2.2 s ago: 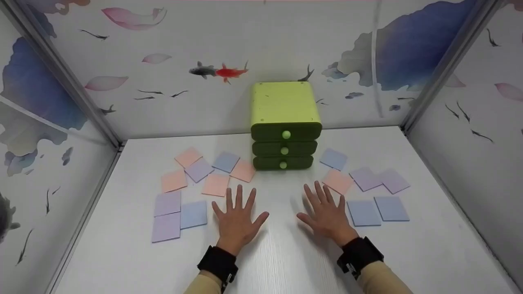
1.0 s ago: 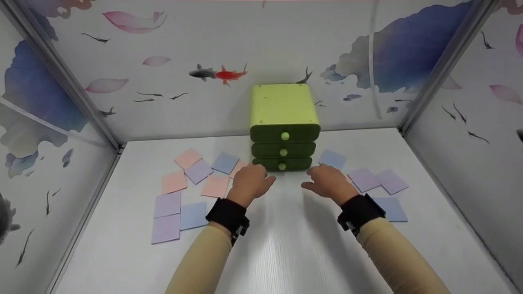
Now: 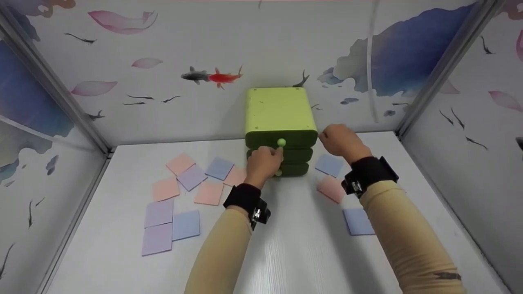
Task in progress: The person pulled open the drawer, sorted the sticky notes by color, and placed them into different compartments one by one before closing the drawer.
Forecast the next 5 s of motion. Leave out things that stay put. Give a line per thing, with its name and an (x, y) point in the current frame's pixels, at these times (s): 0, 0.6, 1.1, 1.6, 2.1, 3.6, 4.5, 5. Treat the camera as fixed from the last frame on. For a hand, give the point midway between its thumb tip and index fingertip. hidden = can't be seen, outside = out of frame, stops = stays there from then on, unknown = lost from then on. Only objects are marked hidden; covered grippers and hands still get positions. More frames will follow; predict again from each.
dark green drawer with knob: (281, 140) (281, 139) (281, 140) (281, 142) (281, 144) (282, 150) (283, 156) (284, 159)
left hand: (285, 157) (284, 150) (287, 150) (288, 152) (288, 155) (288, 165) (289, 181) (291, 187)
right hand: (328, 142) (322, 134) (321, 135) (322, 136) (322, 139) (316, 140) stops

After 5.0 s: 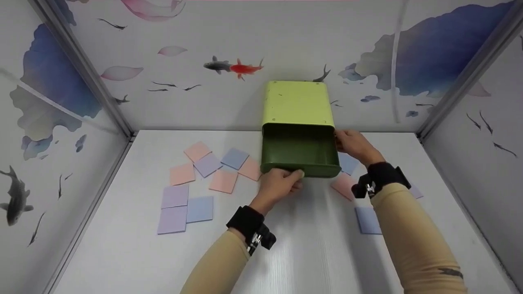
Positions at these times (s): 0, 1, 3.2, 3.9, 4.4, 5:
pink sticky note pad: (223, 181) (223, 181) (229, 182) (232, 187) stops
left hand: (305, 180) (302, 182) (229, 186) (231, 191) (231, 192) (227, 183)
right hand: (333, 135) (331, 136) (328, 148) (335, 134) (331, 132) (331, 132)

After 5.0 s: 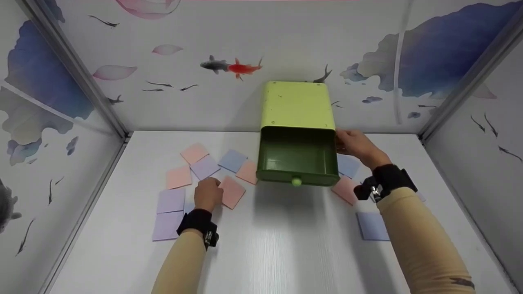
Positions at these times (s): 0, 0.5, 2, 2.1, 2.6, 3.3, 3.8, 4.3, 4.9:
pink sticky note pad: (231, 193) (227, 191) (256, 147) (262, 146) (281, 153) (283, 160) stops
left hand: (225, 187) (221, 180) (253, 131) (259, 130) (280, 140) (283, 153) (284, 154) (282, 150) (255, 142)

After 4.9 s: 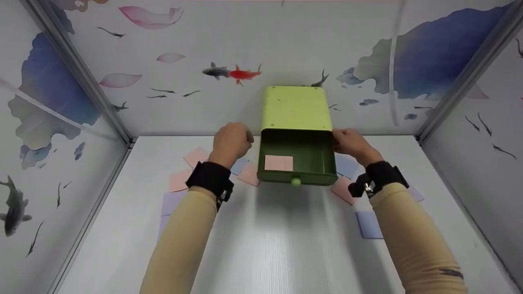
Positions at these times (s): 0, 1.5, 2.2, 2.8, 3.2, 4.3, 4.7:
pink sticky note pad: (248, 174) (250, 169) (252, 184) (254, 190) (252, 193) (248, 193) (241, 183)
left hand: (255, 144) (260, 185) (259, 187) (259, 187) (258, 192) (251, 182) (247, 170)

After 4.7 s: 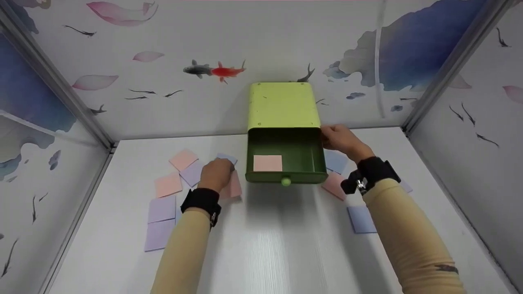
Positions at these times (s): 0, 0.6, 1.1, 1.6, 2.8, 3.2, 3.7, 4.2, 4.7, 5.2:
pink sticky note pad: (230, 185) (223, 166) (224, 161) (234, 148) (269, 157) (268, 160) (270, 162) (270, 162) (264, 162) (264, 162)
left hand: (236, 171) (229, 151) (231, 144) (243, 130) (277, 145) (275, 152) (274, 155) (272, 153) (268, 144) (215, 146)

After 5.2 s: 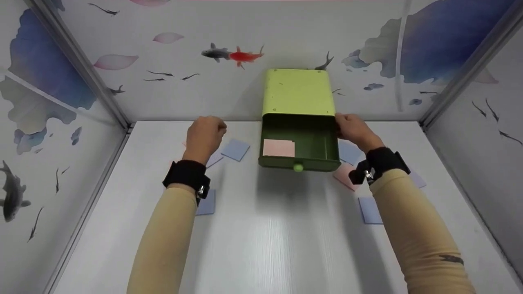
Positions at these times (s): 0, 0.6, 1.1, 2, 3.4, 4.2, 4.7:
pink sticky note pad: (185, 164) (185, 164) (185, 164) (188, 158) (195, 163) (194, 167) (199, 161)
left hand: (230, 130) (198, 164) (192, 168) (194, 170) (195, 169) (190, 162) (197, 153)

